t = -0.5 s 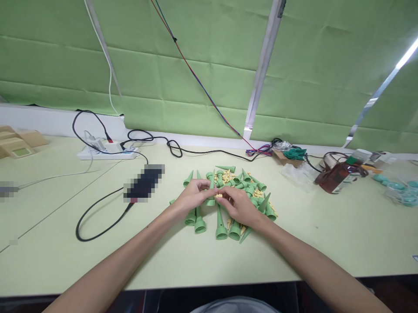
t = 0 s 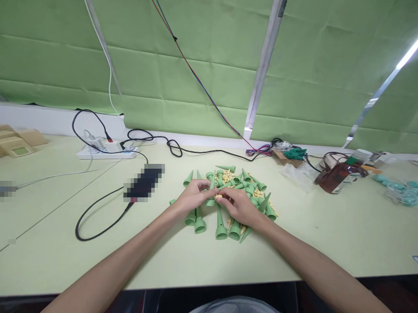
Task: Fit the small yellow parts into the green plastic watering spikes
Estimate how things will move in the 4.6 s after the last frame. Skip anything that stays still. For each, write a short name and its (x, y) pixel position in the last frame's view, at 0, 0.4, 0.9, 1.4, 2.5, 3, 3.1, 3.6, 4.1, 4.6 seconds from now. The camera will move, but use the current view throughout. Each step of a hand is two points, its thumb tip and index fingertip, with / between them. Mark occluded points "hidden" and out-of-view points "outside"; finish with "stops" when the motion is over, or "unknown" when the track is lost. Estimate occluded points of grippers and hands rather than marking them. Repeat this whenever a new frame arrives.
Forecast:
green plastic watering spike: (211, 194) (211, 194) (211, 194) (211, 194) (212, 194) (213, 195) (214, 196) (219, 206) (220, 210) (221, 210)
small yellow plastic part: (218, 197) (218, 197) (218, 198) (217, 198) (217, 198) (220, 196) (221, 197) (225, 209) (224, 214) (224, 214)
left hand: (222, 191)/(217, 196) (223, 191)/(215, 197) (223, 191)/(215, 197) (224, 191)/(216, 197) (224, 192)/(216, 197) (220, 182)/(215, 194) (221, 182)/(217, 195) (227, 195)/(222, 207) (228, 197)/(225, 212) (228, 197)/(225, 210)
right hand: (219, 198)/(220, 203) (219, 198)/(220, 204) (219, 198)/(222, 206) (219, 198)/(225, 207) (218, 197)/(225, 208) (230, 182)/(228, 192) (230, 182)/(228, 191) (228, 184)/(229, 197) (227, 187)/(226, 192) (227, 187)/(226, 191)

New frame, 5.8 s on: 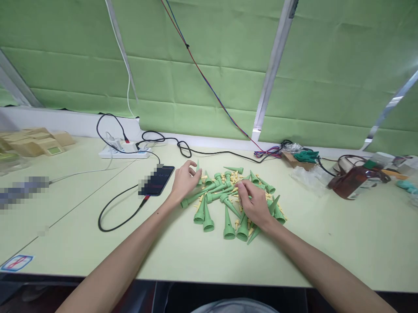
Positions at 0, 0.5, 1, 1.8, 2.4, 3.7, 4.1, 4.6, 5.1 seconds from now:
green plastic watering spike: (199, 175) (202, 174) (203, 175) (208, 178) stops
left hand: (202, 170)/(199, 167) (206, 174)/(203, 172) (206, 176)/(204, 174) (201, 171)/(201, 175) (207, 192)/(203, 188) (208, 189)/(205, 185) (206, 191)/(198, 192) (198, 196)/(194, 197) (198, 200)/(197, 202)
right hand: (240, 185)/(236, 191) (240, 185)/(236, 195) (239, 186)/(236, 197) (238, 186)/(235, 197) (237, 186)/(235, 198) stops

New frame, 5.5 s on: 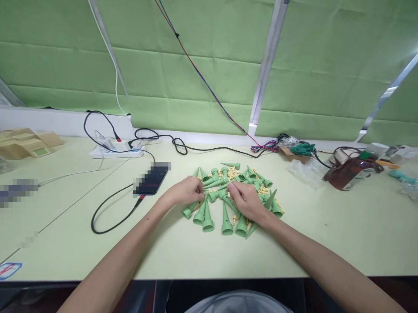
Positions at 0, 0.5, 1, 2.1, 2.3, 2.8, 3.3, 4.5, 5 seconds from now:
green plastic watering spike: (191, 209) (199, 198) (219, 201) stops
left hand: (201, 197)/(200, 200) (208, 183)/(205, 186) (223, 191)/(219, 192) (212, 186)/(214, 188) (205, 191)/(205, 195) (199, 201)/(200, 204) (198, 200)/(199, 204) (219, 181)/(220, 183) (223, 187)/(225, 187)
right hand: (230, 185)/(232, 198) (229, 186)/(232, 199) (227, 187)/(231, 199) (228, 187)/(234, 200) (228, 187)/(235, 199) (228, 187)/(234, 200) (227, 187)/(236, 199) (229, 187)/(227, 184) (231, 185)/(229, 189)

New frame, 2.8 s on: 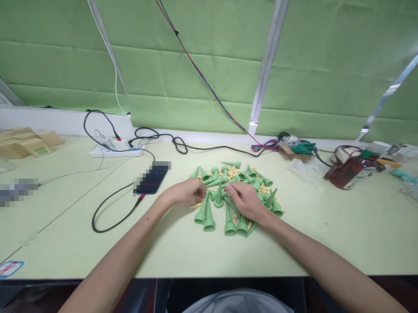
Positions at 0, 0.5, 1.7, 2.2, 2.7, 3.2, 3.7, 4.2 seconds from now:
small yellow plastic part: hidden hidden (224, 176) (226, 180) (229, 182) (227, 183) (224, 185) hidden
left hand: (199, 200)/(201, 203) (198, 199)/(199, 203) (219, 180)/(220, 182) (224, 186)/(226, 187) (222, 182)/(227, 178) (221, 180)/(224, 185) (221, 178)/(221, 185) (223, 182)/(225, 188)
right hand: (228, 186)/(235, 199) (228, 186)/(236, 198) (230, 186)/(227, 183) (231, 184)/(229, 188) (234, 183)/(232, 192) (233, 185)/(226, 187) (224, 194)/(223, 186) (228, 189)/(226, 188)

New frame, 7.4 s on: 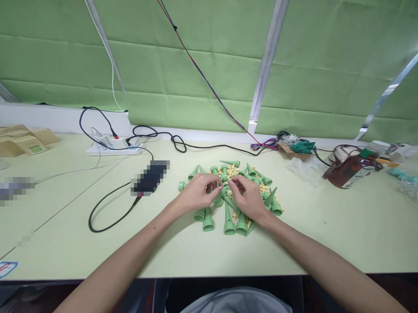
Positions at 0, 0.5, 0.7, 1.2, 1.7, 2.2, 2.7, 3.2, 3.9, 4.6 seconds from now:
green plastic watering spike: (217, 201) (217, 201) (217, 201) (218, 195) (217, 183) (216, 182) (217, 182) (217, 183) stops
left hand: (221, 188)/(222, 191) (221, 190)/(219, 195) (221, 193)/(215, 197) (221, 195)/(212, 198) (222, 181)/(214, 189) (224, 178)/(217, 187) (225, 179)/(214, 187) (226, 180)/(214, 188) (226, 182)/(221, 190) (226, 184)/(225, 189)

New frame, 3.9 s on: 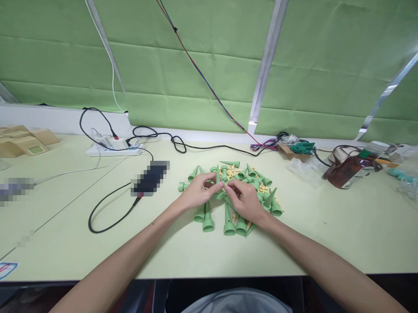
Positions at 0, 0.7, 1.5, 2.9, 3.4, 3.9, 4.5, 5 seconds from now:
green plastic watering spike: (219, 184) (221, 184) (222, 182) (226, 186) (225, 193) stops
left hand: (226, 182)/(221, 191) (226, 184)/(225, 189) (224, 186)/(224, 180) (227, 179)/(225, 183) (227, 182)/(224, 183) (228, 184)/(224, 182) (226, 185)/(225, 179) (226, 186)/(225, 179)

